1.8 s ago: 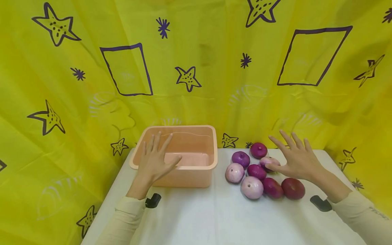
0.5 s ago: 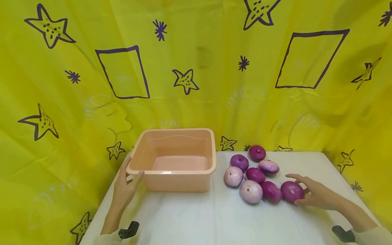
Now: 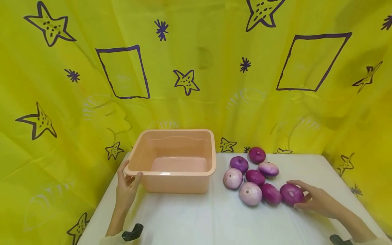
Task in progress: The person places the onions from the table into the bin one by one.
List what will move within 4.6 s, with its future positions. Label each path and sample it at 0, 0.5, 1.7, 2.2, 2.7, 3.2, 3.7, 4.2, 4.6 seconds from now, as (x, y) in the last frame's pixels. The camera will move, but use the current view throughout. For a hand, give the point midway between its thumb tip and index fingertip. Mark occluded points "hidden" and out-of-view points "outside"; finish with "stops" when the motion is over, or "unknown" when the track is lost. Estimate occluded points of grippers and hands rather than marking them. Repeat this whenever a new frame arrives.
purple onion: (292, 195) (291, 194) (289, 152) (285, 132) (263, 126) (220, 125) (191, 131) (178, 137) (196, 162)
right hand: (294, 195) (292, 195) (293, 153) (290, 133) (265, 128) (222, 126) (193, 132) (179, 139) (177, 138)

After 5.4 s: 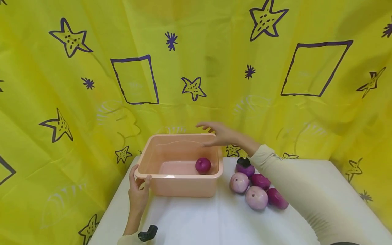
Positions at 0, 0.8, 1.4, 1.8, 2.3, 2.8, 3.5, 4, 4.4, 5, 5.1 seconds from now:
pale lilac onion: (274, 174) (274, 174) (274, 174) (274, 174) (273, 172) (273, 172) (278, 162) (277, 141) (273, 134) (241, 130) (234, 130)
right hand: (202, 137) (252, 143) (271, 154) (274, 164) (273, 172) (274, 171) (278, 162) (278, 141) (273, 133) (240, 131) (233, 131)

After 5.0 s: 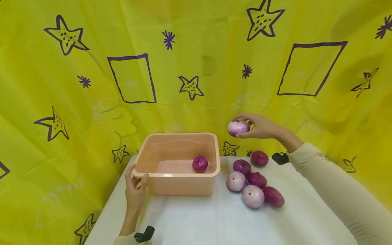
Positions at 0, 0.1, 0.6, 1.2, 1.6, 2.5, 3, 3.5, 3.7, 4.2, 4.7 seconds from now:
pale lilac onion: (238, 128) (231, 128) (197, 135) (180, 140) (168, 172) stops
right hand: (238, 130) (230, 130) (196, 136) (178, 142) (176, 143) (198, 142) (233, 146) (261, 158) (267, 162) (275, 183) (276, 195)

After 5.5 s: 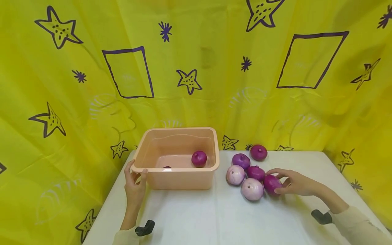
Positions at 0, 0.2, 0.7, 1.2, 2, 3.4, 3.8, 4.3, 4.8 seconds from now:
purple onion: (273, 184) (274, 173) (275, 142) (270, 124) (229, 121) (176, 132) (176, 134) (178, 160) (178, 160)
right hand: (275, 183) (276, 173) (278, 143) (272, 125) (229, 122) (176, 132) (176, 134) (176, 134) (185, 132)

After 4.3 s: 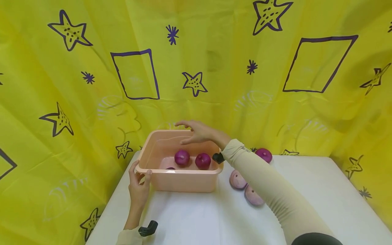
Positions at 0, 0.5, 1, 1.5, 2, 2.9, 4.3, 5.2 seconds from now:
purple onion: (260, 177) (260, 177) (260, 177) (260, 177) (260, 177) (260, 176) (266, 160) (261, 138)
right hand: (181, 135) (189, 134) (213, 135) (242, 141) (261, 150) (264, 174) (267, 161) (262, 139)

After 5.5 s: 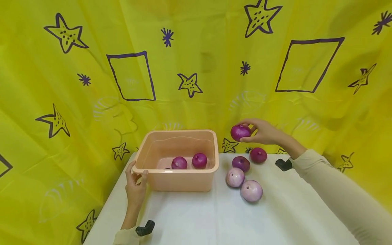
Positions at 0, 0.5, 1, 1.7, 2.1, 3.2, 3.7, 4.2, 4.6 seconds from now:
purple onion: (241, 133) (209, 132) (187, 135) (193, 156) hidden hidden hidden hidden hidden
right hand: (242, 134) (208, 134) (186, 138) (182, 137) (186, 137) (240, 157) (250, 178) (255, 190) (255, 191)

